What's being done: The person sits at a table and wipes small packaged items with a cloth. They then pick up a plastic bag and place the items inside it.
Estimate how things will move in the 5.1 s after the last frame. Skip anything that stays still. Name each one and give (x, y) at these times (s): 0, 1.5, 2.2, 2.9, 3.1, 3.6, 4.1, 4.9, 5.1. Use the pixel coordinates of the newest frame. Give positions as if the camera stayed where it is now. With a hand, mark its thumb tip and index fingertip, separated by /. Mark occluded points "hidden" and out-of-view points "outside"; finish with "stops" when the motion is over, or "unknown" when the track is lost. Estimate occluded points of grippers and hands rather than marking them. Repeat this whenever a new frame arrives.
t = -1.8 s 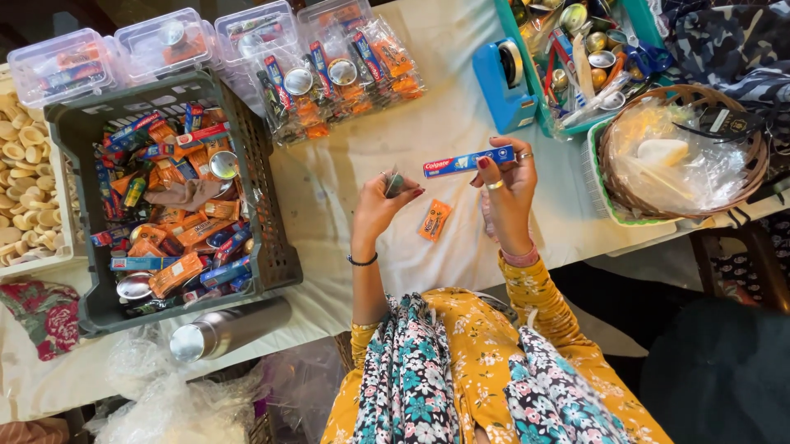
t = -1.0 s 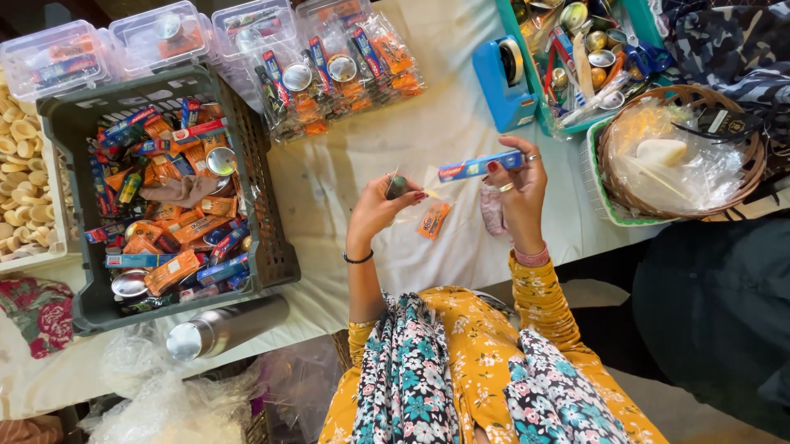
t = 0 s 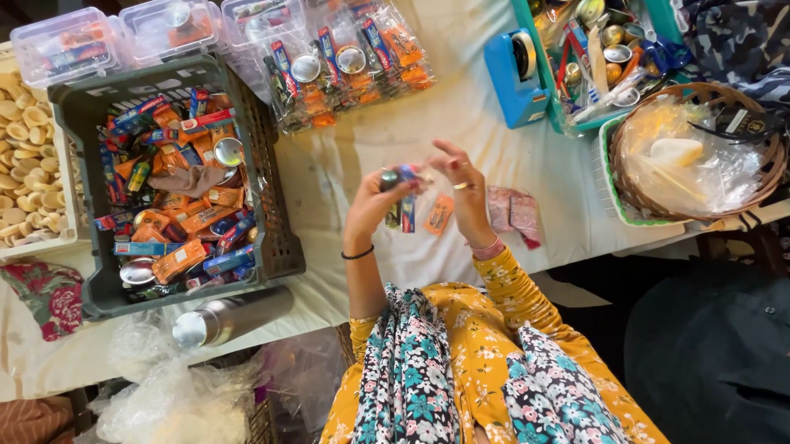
blue and red toothpaste box: (409, 200) (407, 195) (414, 205) (433, 188) (431, 191) (434, 197) (431, 214) (421, 203) (405, 194)
small orange packet: (439, 215) (470, 157) (451, 172) hidden hidden hidden (443, 228) (444, 212) (433, 201)
clear plastic bag with small green bottle: (400, 200) (401, 190) (406, 198) (425, 189) (423, 191) (425, 194) (424, 214) (419, 203) (410, 197)
left hand: (411, 183)/(417, 171) (419, 190)/(419, 178) (420, 194)/(426, 188) (445, 204)/(434, 178) (443, 208)/(433, 183) (441, 211)/(438, 189) (431, 212)/(440, 199) (420, 196)/(428, 182) (402, 184)/(412, 167)
right hand: (446, 164)/(436, 158) (469, 166)/(483, 145) (461, 171)/(468, 154) (448, 175)/(452, 173) (444, 184)/(449, 186) (443, 193)/(449, 183) (453, 207)/(441, 181) (466, 178)/(463, 130) (638, 166)/(561, 114)

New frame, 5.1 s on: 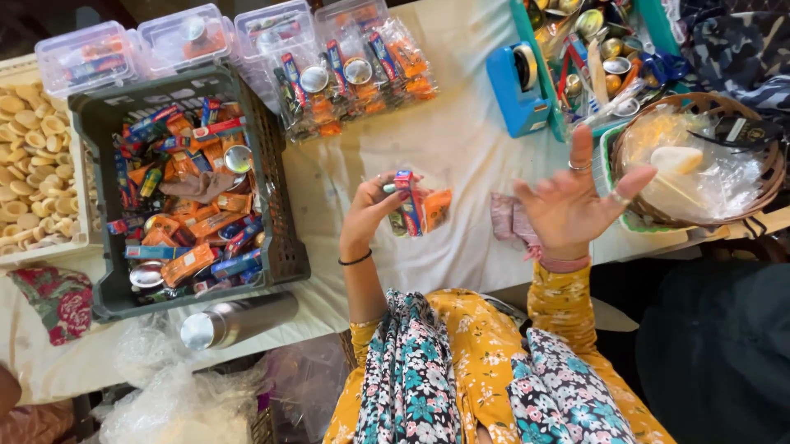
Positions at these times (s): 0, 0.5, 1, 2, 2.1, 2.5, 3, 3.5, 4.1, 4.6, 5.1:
blue and red toothpaste box: (409, 203) (419, 194) (426, 187) (431, 190) (428, 193) (415, 225) (312, 140) (299, 85) (288, 71) stops
small orange packet: (436, 210) (447, 199) (455, 193) (459, 197) (455, 198) (437, 235) (346, 142) (324, 93) (311, 82) stops
clear plastic bag with small green bottle: (413, 206) (426, 197) (430, 187) (438, 193) (434, 195) (420, 226) (322, 141) (305, 88) (294, 80) stops
left hand: (406, 194)/(415, 177) (410, 179)/(421, 167) (424, 191)/(429, 167) (433, 196)/(434, 167) (424, 204)/(426, 170) (426, 241)/(421, 229) (332, 154)/(323, 145) (298, 90)/(296, 94) (282, 71)/(250, 61) (324, 80)/(289, 51) (333, 77)/(278, 53)
right hand: (634, 176)/(559, 126) (458, 183)/(443, 183) (470, 182)/(460, 170) (475, 200)/(474, 179) (475, 200)/(469, 188) (460, 238)/(456, 231) (473, 240)/(464, 244) stops

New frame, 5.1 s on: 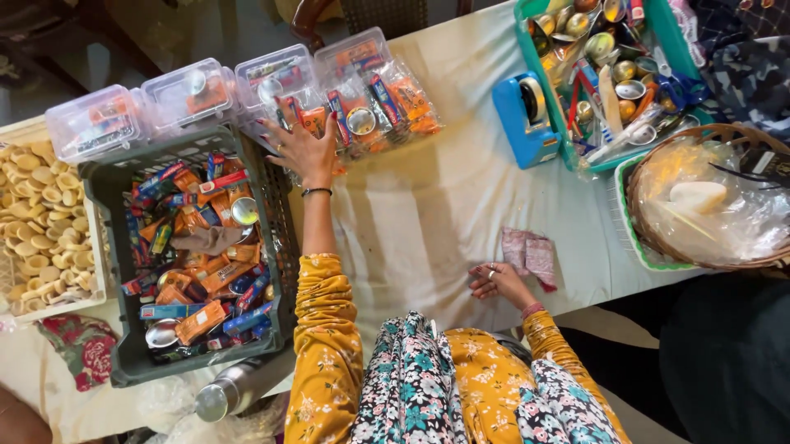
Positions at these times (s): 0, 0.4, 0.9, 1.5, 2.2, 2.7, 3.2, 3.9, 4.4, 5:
blue and red toothpaste box: hidden hidden hidden hidden hidden hidden hidden (146, 212) (189, 212) (205, 225)
left hand: (335, 117)/(279, 98) (399, 262)/(381, 242) (407, 276)/(393, 254) (393, 266)/(378, 243) (247, 211)/(220, 204) (223, 197)/(202, 206) (200, 220)/(186, 204) (109, 206)/(93, 202) (183, 200)/(168, 207) (182, 212)/(183, 222)
right hand: (482, 267)/(472, 272) (482, 263)/(474, 266) (487, 256)/(479, 258) (482, 251)/(475, 254) (478, 262)/(470, 264) (477, 264)/(470, 264) (472, 261)/(465, 262) stops

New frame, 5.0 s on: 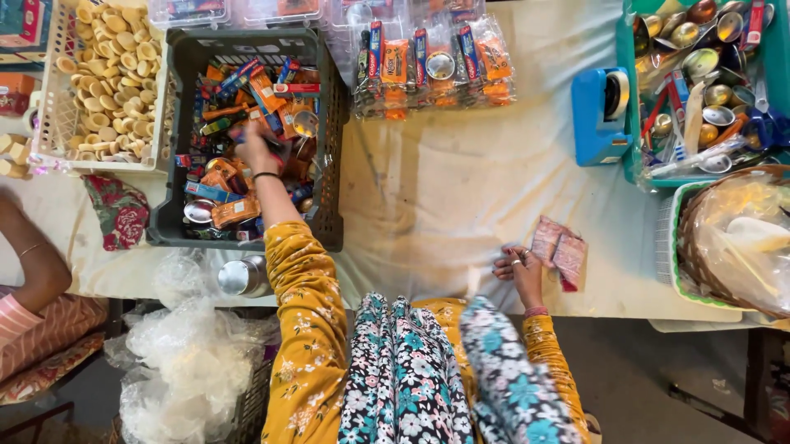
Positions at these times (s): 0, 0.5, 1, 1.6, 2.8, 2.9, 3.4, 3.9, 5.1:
blue and red toothpaste box: (270, 141) hidden hidden hidden hidden hidden (255, 110) (430, 175) (472, 232)
small orange packet: hidden hidden hidden hidden hidden hidden hidden (471, 169) (496, 182)
left hand: (254, 121)/(251, 131) (260, 95)/(252, 90) (275, 126)/(263, 126) (275, 129)/(249, 129) (291, 121)/(273, 130) (296, 124)/(272, 130) (273, 110)/(243, 108) (435, 191)/(436, 160) (480, 243)/(461, 215)
right hand: (511, 251)/(504, 250) (508, 248)/(502, 247) (509, 260)/(501, 260) (508, 255)/(502, 257) (509, 257)/(501, 257) (510, 258)/(503, 258) (509, 256)/(502, 256) (507, 260)/(500, 261) (552, 274)/(555, 253)

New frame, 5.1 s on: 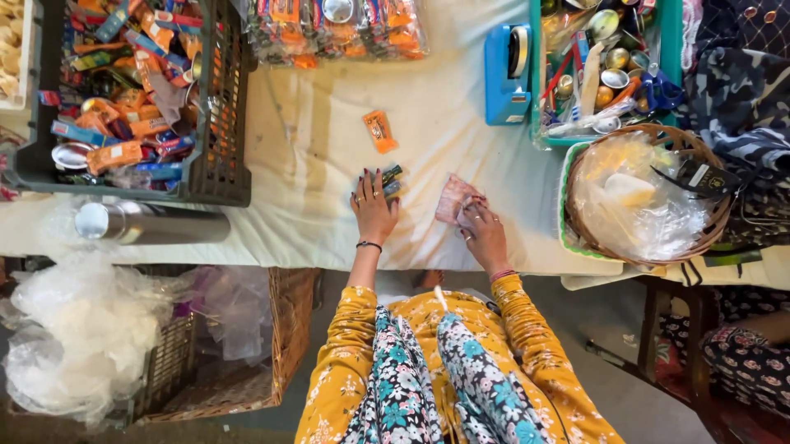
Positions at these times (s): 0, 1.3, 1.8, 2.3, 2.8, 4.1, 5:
pink patterned cloth: (459, 201) (475, 206) (412, 174) (412, 165) (411, 171) (430, 191) (402, 184)
blue and red toothpaste box: (389, 189) (362, 180) (407, 199) (411, 171) (407, 180) (422, 193) (385, 153)
small dark green bottle: (388, 175) (330, 164) stops
left hand: (397, 200)/(376, 170) (362, 186)/(350, 168) (408, 215)/(400, 180) (411, 204)/(406, 201) (406, 211)/(396, 202) (407, 204)/(417, 227) (399, 191)/(363, 150)
right hand: (464, 232)/(467, 211) (488, 203)/(487, 195) (413, 181)/(420, 168) (432, 166)/(418, 159) (431, 164)/(424, 175) (455, 153)/(427, 151) (410, 170)/(397, 169)

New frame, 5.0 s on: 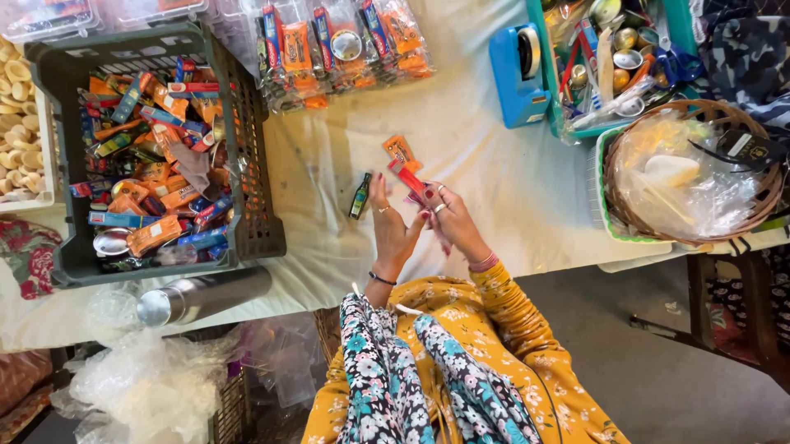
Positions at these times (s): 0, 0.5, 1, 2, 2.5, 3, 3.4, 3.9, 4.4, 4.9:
pink patterned cloth: (426, 203) (450, 174) (457, 179) (403, 205) (471, 175) (467, 231) (515, 200) (486, 202) (454, 190) (454, 170)
blue and red toothpaste box: (409, 178) (450, 187) (452, 204) (409, 179) (458, 212) (459, 197) (491, 186) stops
small dark green bottle: (360, 196) (360, 196) (360, 196) (360, 196) (360, 196) (360, 196) (368, 192) (385, 209) (455, 216) (453, 212)
left hand: (427, 211)/(385, 180) (451, 228)/(454, 217) (446, 226)/(453, 238) (403, 202)/(380, 186) (446, 237)/(440, 220) (438, 243)/(427, 225) (385, 216)/(357, 195) (386, 210)/(385, 217) (450, 234)/(437, 205) (439, 221)/(433, 197)
right hand: (433, 188)/(419, 190) (466, 151)/(448, 160) (471, 157)/(445, 156) (416, 202)/(406, 193) (476, 165)/(468, 184) (454, 216)/(457, 216) (526, 192)/(519, 175) (503, 188)/(482, 182) (458, 189)/(449, 184) (479, 166)/(461, 176)

